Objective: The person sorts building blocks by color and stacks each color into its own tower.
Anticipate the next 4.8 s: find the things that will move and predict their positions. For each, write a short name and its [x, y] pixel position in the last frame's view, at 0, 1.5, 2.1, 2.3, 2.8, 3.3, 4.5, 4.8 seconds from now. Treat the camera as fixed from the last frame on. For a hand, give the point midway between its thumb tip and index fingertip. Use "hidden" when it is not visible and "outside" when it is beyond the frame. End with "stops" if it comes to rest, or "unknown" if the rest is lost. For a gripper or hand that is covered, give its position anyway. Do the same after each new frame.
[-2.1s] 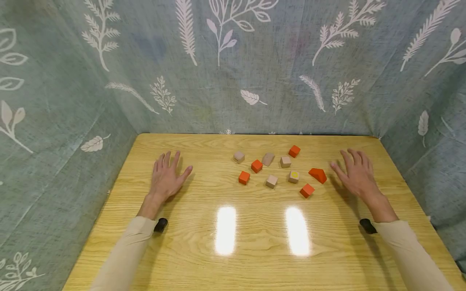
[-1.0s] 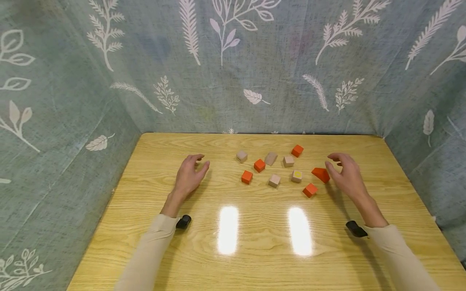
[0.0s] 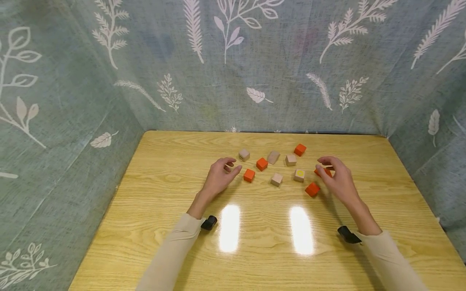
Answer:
red cube block: [249, 175] [242, 178] [235, 183] [231, 184] [222, 187] [216, 191] stops
red cube block: [312, 189] [312, 189] [312, 189] [312, 189] [312, 189] [314, 189] [300, 193] [291, 194]
left hand: [233, 165] [241, 178] [232, 183] [229, 185] [220, 189] [214, 192] stops
right hand: [313, 164] [309, 174] [311, 175] [312, 176] [309, 183] [306, 189] [293, 193] [284, 195]

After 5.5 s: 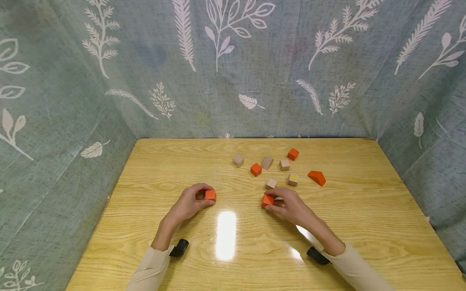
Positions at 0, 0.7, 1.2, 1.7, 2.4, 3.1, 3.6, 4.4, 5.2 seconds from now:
red cube block: [267, 200] [252, 198] [242, 195] [231, 195] [220, 195] stops
right hand: [260, 202] [244, 200] [233, 198] [222, 195] [212, 198] [214, 196] [228, 180] [244, 168] [243, 173]

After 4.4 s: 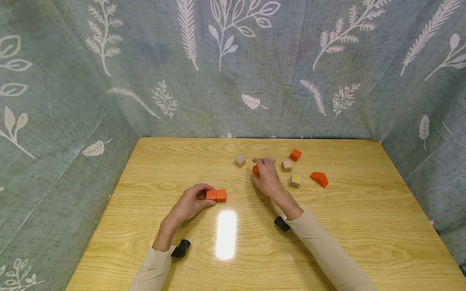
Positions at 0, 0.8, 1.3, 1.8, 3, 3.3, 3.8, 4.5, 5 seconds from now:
red cube block: [256, 171] [254, 173] [244, 175] [231, 180] [212, 191] stops
right hand: [246, 168] [245, 173] [236, 176] [223, 181] [204, 193] [203, 193] [203, 194] [204, 194] [214, 188]

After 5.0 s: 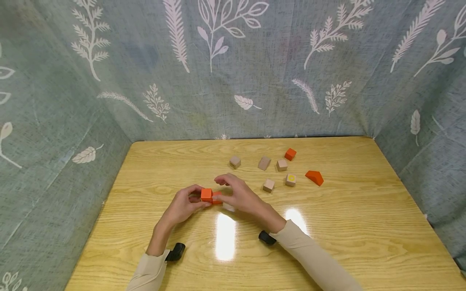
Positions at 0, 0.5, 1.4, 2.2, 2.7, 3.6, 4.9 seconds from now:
red cube block: [291, 154] [291, 154] [291, 154] [291, 154] [290, 153] [290, 153] [269, 163]
right hand: [209, 190] [224, 181] [247, 166] [273, 153] [281, 152] [284, 152] [263, 165]

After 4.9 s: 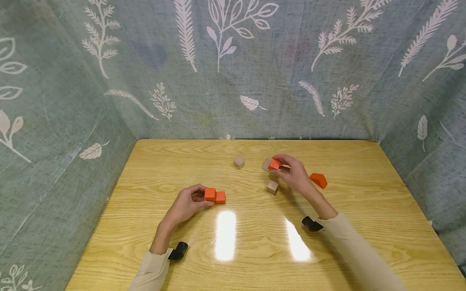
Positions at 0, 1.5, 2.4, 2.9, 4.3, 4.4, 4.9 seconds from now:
red cube block: [275, 164] [235, 185] [220, 193] stops
right hand: [268, 166] [227, 186] [212, 194] [211, 195] [223, 187] [226, 186] [244, 180]

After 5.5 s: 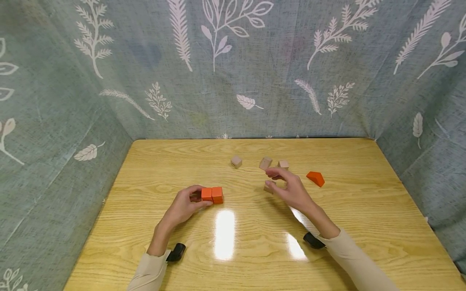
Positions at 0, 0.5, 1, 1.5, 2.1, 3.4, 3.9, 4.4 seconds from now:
red trapezoid block: [316, 178] [316, 178] [316, 178] [315, 177] [315, 178] [286, 172] [266, 174] [248, 176]
right hand: [260, 179] [280, 177] [298, 174] [308, 175] [309, 179] [281, 174] [261, 177] [243, 178]

